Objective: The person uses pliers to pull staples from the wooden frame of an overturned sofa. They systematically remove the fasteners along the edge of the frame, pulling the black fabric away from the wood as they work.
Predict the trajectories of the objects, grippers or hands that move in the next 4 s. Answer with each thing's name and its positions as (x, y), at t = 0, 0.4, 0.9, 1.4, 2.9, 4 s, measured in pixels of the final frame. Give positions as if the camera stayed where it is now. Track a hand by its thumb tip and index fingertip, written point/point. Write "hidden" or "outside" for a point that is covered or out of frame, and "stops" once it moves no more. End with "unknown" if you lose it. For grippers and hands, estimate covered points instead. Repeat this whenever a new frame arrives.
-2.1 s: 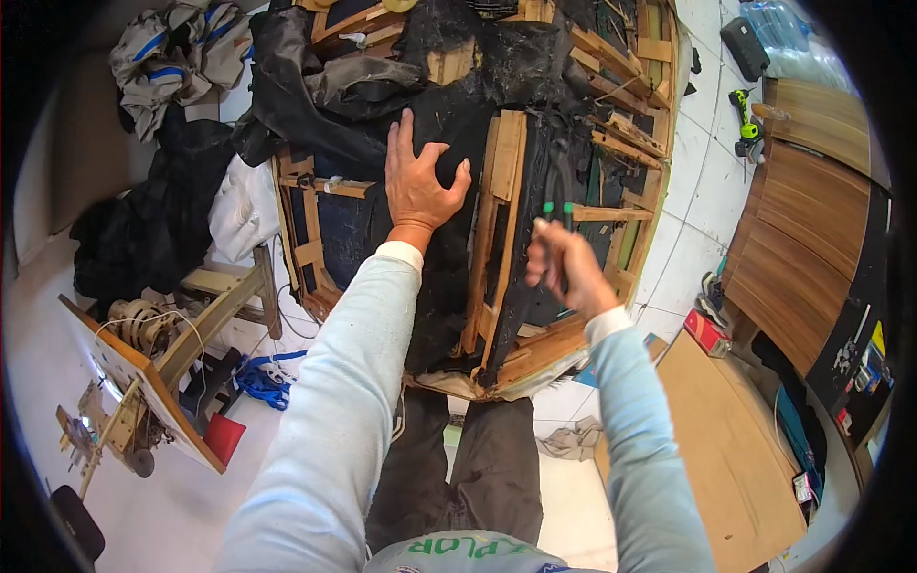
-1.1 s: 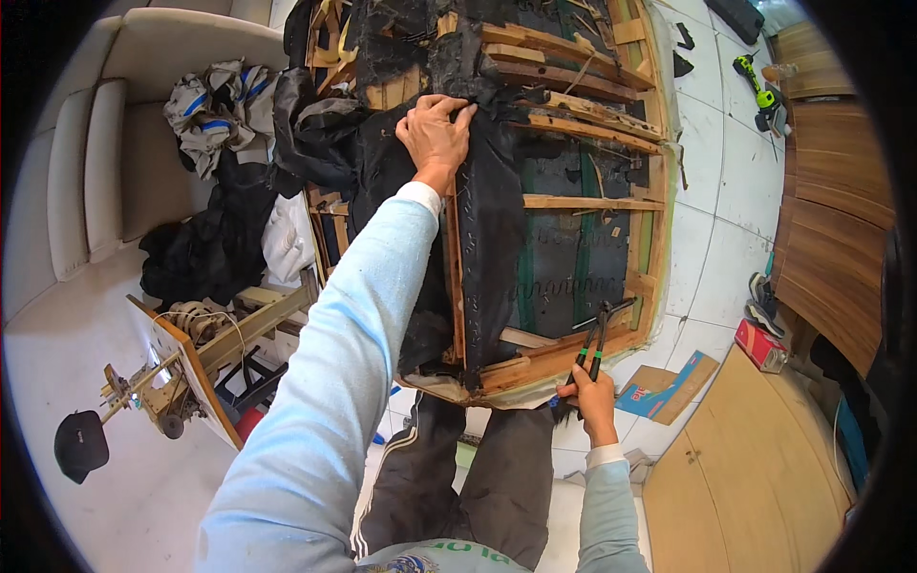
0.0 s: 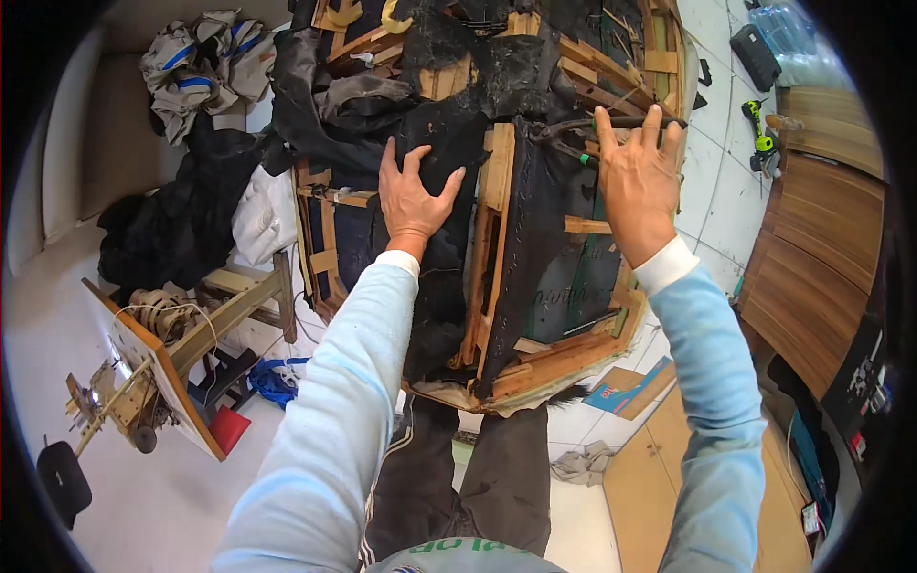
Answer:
black pincer pliers with green bands: (585, 143) (583, 130) (600, 143) (538, 310) (583, 302) (583, 302)
long thin knife with dark handle: (592, 323) (592, 323) (592, 323) hidden (597, 248) (575, 382)
left hand: (461, 171)/(426, 146) (465, 171)/(434, 150) (466, 172)/(435, 151) (457, 172)/(428, 151) (433, 162)/(408, 142) (438, 148)/(412, 124)
right hand: (624, 154)/(609, 108) (617, 131)/(608, 94) (626, 149)/(632, 148) (517, 308)/(517, 322) (588, 255)/(598, 252) (595, 409)/(601, 402)

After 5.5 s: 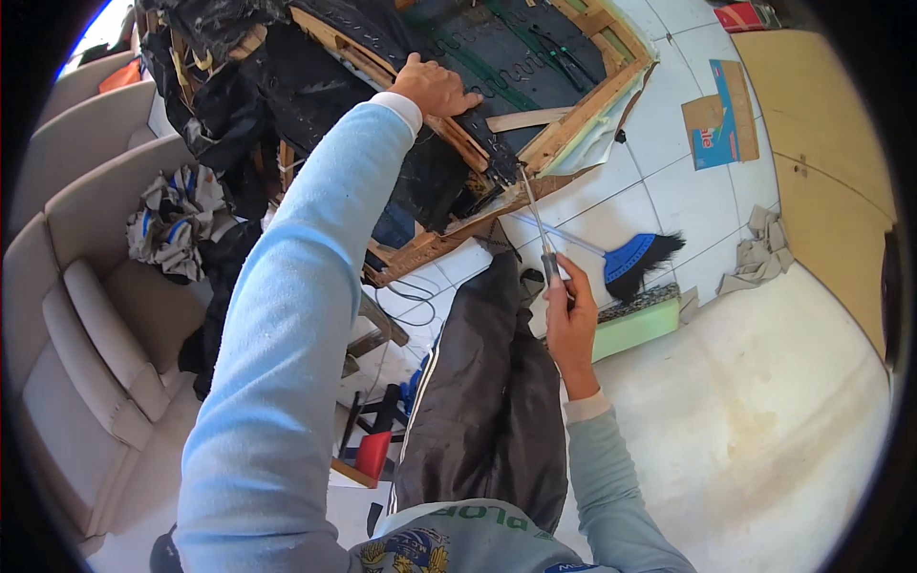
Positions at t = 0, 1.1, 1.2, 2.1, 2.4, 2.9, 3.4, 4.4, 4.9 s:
long thin knife with dark handle: (543, 238) (488, 215) (493, 211) (557, 210) (557, 192) (600, 119) (618, 106) outside outside
left hand: (474, 97)/(450, 95) (383, 125)/(344, 110) (386, 125)/(348, 111) (476, 159)/(463, 112) (455, 125)/(437, 84) (414, 67)/(375, 66) (455, 58)/(451, 75) (354, 114)/(320, 137) (356, 113)/(323, 136)
right hand: (546, 281)/(556, 258) (489, 231)/(491, 219) (500, 225)/(497, 214) (548, 245)/(557, 239) (556, 225)/(563, 220) (610, 150)/(614, 145) (628, 131)/(630, 126) (407, 10)/(431, 12) outside

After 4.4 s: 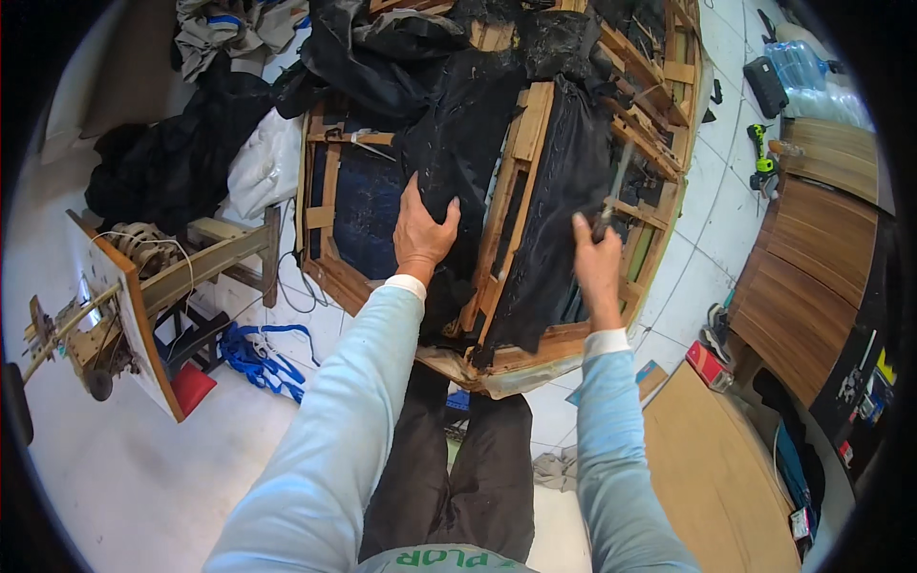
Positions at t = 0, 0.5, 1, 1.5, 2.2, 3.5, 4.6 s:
black pincer pliers with green bands: (584, 281) (584, 281) (584, 281) (584, 281) (584, 281) (584, 281) (585, 376)
long thin knife with dark handle: (612, 201) (629, 111) (611, 116) (648, 423) (636, 383) (626, 310) (626, 310)
narrow strip of black fabric: (585, 155) (585, 155) (563, 123) (581, 404) (529, 428) stops
right hand: (578, 213)/(582, 225) (598, 107)/(590, 119) (582, 110)/(573, 119) (610, 415)/(596, 412) (616, 382)/(629, 366) (560, 295)/(588, 295) (574, 389)/(571, 364)

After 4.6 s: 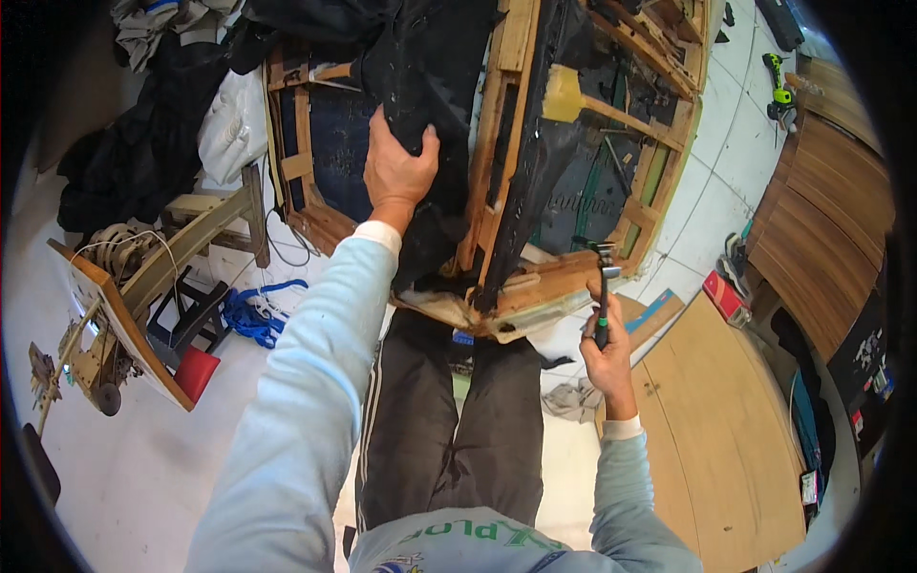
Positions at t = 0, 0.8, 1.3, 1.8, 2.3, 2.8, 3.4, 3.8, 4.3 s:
black pincer pliers with green bands: (602, 315) (550, 406) (497, 372) (490, 350) (504, 324) (504, 328) (488, 360) (493, 358) (447, 326)
left hand: (431, 125)/(383, 101) (497, 322)/(524, 280) (480, 287)/(508, 265) (475, 268)/(501, 262) (483, 264)/(501, 258) (482, 262)/(506, 254) (474, 297)/(497, 284) (467, 272)/(498, 264) (456, 293)/(455, 275)
right hand: (590, 329)/(585, 301) (531, 426)/(530, 409) (486, 397)/(481, 385) (488, 371)/(475, 353) (522, 338)/(507, 328) (519, 321)/(506, 342) (468, 386)/(467, 372) (474, 385)/(472, 367) (430, 363)/(425, 329)

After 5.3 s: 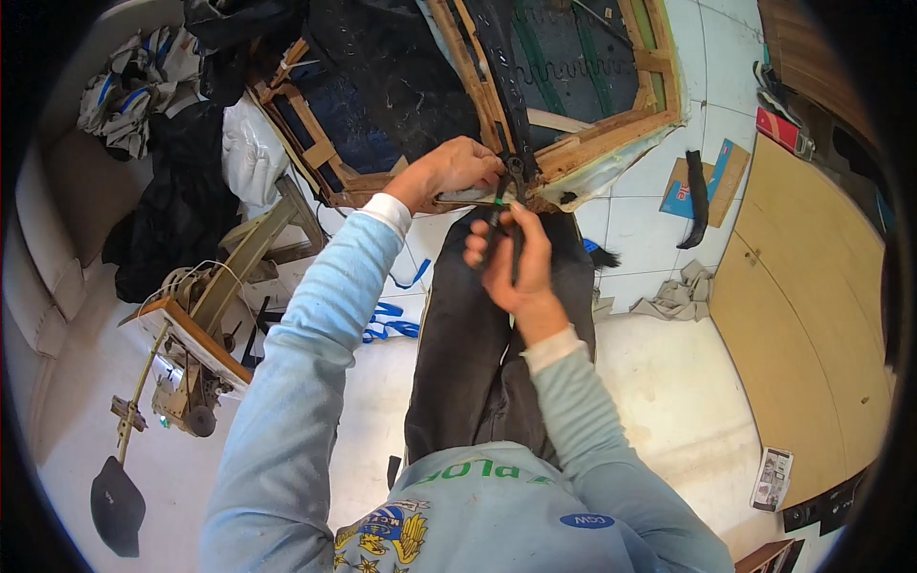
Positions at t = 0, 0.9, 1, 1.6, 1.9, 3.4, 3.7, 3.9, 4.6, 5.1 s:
black pincer pliers with green bands: (506, 209) (505, 227) (503, 226) (506, 239) (504, 234) (477, 203) (514, 220) (580, 243) (498, 225) (490, 212)
left hand: (498, 164)/(498, 169) (504, 162)/(502, 157) (502, 162)/(497, 156) (515, 169)/(515, 176) (515, 163)/(518, 175) (504, 166)/(507, 152) (501, 170)/(504, 158) (514, 185)/(508, 153) (508, 192)/(512, 187) (496, 178)/(505, 172)
right hand: (517, 204)/(505, 217) (490, 255)/(476, 222) (487, 255)/(473, 221) (478, 272)/(477, 246) (484, 269)/(479, 240) (448, 201)/(463, 199) (496, 237)/(505, 239) (565, 269)/(567, 262) (465, 248)/(480, 217) (455, 224)/(468, 199)

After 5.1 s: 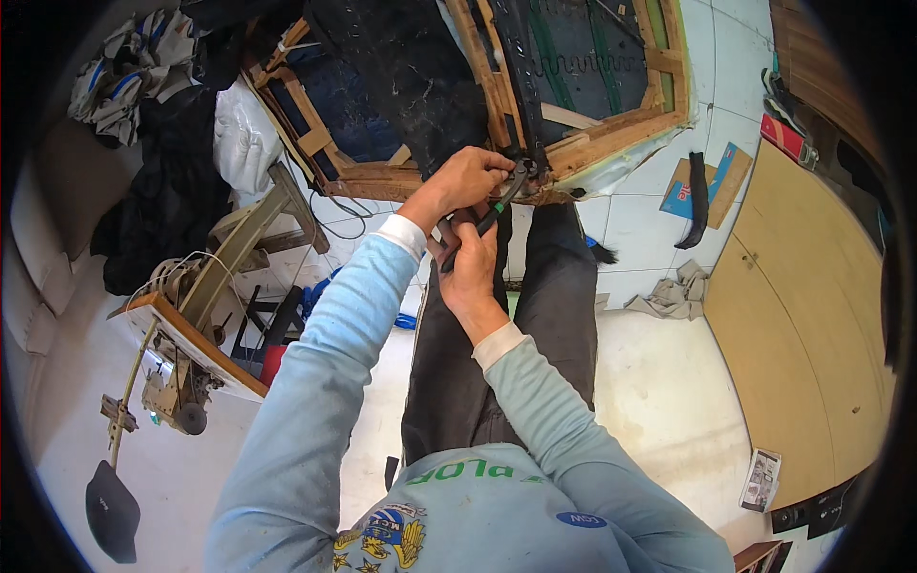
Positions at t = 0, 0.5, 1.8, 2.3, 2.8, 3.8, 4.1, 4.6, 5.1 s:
black pincer pliers with green bands: (496, 208) (489, 197) (524, 231) (506, 217) (496, 203) (614, 244) (599, 220) (515, 216) (502, 200)
left hand: (503, 172)/(512, 166) (503, 169)/(514, 164) (530, 179)/(523, 172) (518, 174)/(518, 178) (519, 165)/(514, 169) (573, 136)/(551, 159) (532, 151)/(535, 158) (510, 157)/(520, 162) (511, 154)/(515, 153)
right hand: (459, 219)/(473, 193) (470, 190)/(470, 194) (501, 266)/(499, 237) (474, 247)/(476, 214) (474, 198)/(471, 206) (599, 260)/(603, 257) (584, 253)/(582, 235) (507, 254)/(497, 226) (482, 200)/(478, 188)

